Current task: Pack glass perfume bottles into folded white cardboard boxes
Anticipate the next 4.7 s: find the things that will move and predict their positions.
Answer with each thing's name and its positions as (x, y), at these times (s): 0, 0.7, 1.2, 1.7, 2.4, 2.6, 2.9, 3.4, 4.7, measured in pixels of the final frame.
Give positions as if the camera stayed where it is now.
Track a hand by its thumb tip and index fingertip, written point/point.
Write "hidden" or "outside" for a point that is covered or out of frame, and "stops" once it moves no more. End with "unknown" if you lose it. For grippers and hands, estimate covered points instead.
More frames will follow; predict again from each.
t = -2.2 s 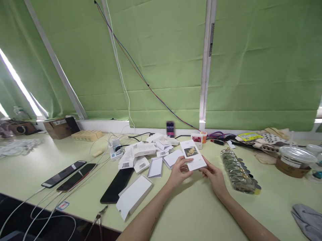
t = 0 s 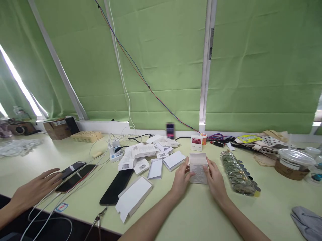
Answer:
white printed perfume box: (198, 170) (202, 167) (208, 162) stops
white folded cardboard insert: (174, 160) (174, 160) (176, 159) (179, 165) (189, 170) (191, 168) (193, 175) (190, 175) (181, 186)
left hand: (194, 173)/(192, 159) (189, 166)/(186, 153) (178, 166)/(172, 151) (181, 173)/(175, 162) (186, 169)/(188, 160) (180, 162)/(182, 153) (171, 160)/(178, 169) (167, 163)/(180, 158) (171, 154)/(178, 164)
right hand: (205, 166)/(203, 157) (209, 163)/(208, 155) (220, 164)/(220, 155) (210, 171)/(209, 163) (194, 176)/(194, 166) (200, 170)/(197, 167) (203, 168)/(202, 166) (208, 167)/(205, 165) (196, 174)/(192, 168)

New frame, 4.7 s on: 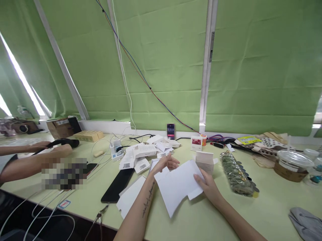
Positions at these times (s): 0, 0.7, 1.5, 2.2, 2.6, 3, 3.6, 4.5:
white printed perfume box: (205, 163) (205, 163) (205, 163) (205, 163) (205, 163) (205, 163) (205, 163) (202, 169)
white folded cardboard insert: (180, 185) (183, 185) (188, 172) (193, 173) (192, 170) (190, 170) (189, 172) (208, 154)
left hand: (171, 154)/(178, 164) (182, 169)/(178, 174) (178, 162)/(183, 166) (185, 174)/(188, 172) (185, 171)/(187, 172) (183, 173)/(185, 173) (183, 174)/(185, 173) (199, 173)/(191, 153)
right hand: (195, 174)/(191, 168) (195, 173)/(190, 174) (201, 169)/(197, 165) (200, 171)/(196, 162) (203, 171)/(195, 161) (199, 171)/(193, 162) (199, 173)/(195, 161) (218, 153)/(219, 148)

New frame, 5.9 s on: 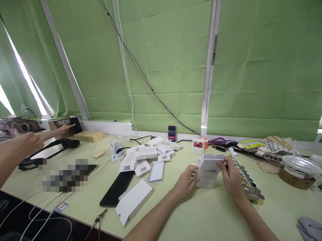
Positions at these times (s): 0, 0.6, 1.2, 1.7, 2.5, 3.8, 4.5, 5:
white printed perfume box: (205, 178) (205, 179) (203, 177) (198, 170) (195, 166) (205, 177) (205, 174) (205, 174)
white folded cardboard insert: (211, 164) (207, 167) (202, 169) (198, 168) hidden (205, 169) stops
glass perfume bottle: (251, 197) (251, 197) (251, 197) (251, 197) (251, 197) (251, 197) (243, 193) (224, 204)
left hand: (198, 179)/(200, 170) (197, 182)/(196, 160) (198, 182)/(195, 159) (193, 178)/(191, 161) (192, 180)/(203, 182) (199, 179)/(193, 162) (205, 197)/(203, 181) (223, 213)/(217, 182)
right hand: (220, 162)/(218, 161) (216, 167)/(215, 164) (210, 170)/(206, 168) (208, 174)/(202, 170) (210, 174)/(202, 170) (218, 172)/(214, 166) (245, 183)/(248, 188) (227, 194)/(220, 197)

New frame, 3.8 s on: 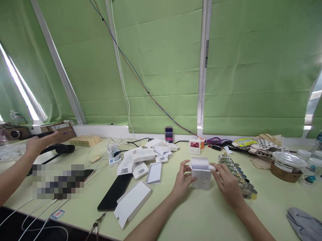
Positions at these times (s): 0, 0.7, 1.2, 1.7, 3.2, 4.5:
glass perfume bottle: (245, 192) (237, 189) (219, 201) (213, 196) stops
small gold spray nozzle: hidden hidden hidden hidden (243, 204) (213, 189)
left hand: (195, 179)/(189, 162) (201, 195)/(199, 179) (219, 209)/(212, 180) (215, 205)/(212, 184) (216, 205)/(213, 186) (218, 205)/(216, 191)
right hand: (213, 170)/(209, 164) (238, 179)/(242, 184) (221, 191)/(216, 195) (248, 184)/(258, 186) (250, 204)/(243, 195) (218, 192)/(213, 187)

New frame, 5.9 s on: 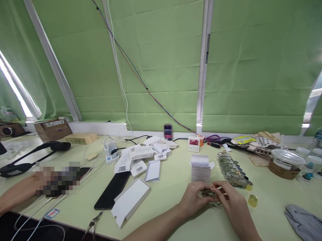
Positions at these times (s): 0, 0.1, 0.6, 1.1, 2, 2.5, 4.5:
gold bottle cap: (253, 200) (253, 200) (253, 200) (253, 199) (215, 185) (214, 187) hidden
left hand: (219, 202)/(217, 191) (219, 202)/(217, 191) (219, 203)/(218, 192) (217, 203)/(214, 188) (217, 204)/(214, 190) (218, 202)/(212, 187) (193, 182)/(193, 169)
right hand: (215, 188)/(212, 187) (215, 188)/(213, 183) (214, 186)/(213, 190) (245, 195)/(248, 188) (219, 183)/(211, 177) (216, 192)/(209, 181) unknown

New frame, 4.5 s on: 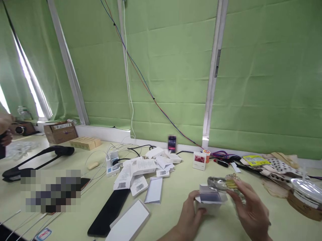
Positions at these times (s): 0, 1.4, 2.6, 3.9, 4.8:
glass perfume bottle: hidden (206, 199) (205, 191) hidden hidden
left hand: (201, 211)/(201, 195) (200, 208)/(203, 197) (199, 202)/(191, 184) (200, 206)/(200, 193) (202, 209)/(203, 196)

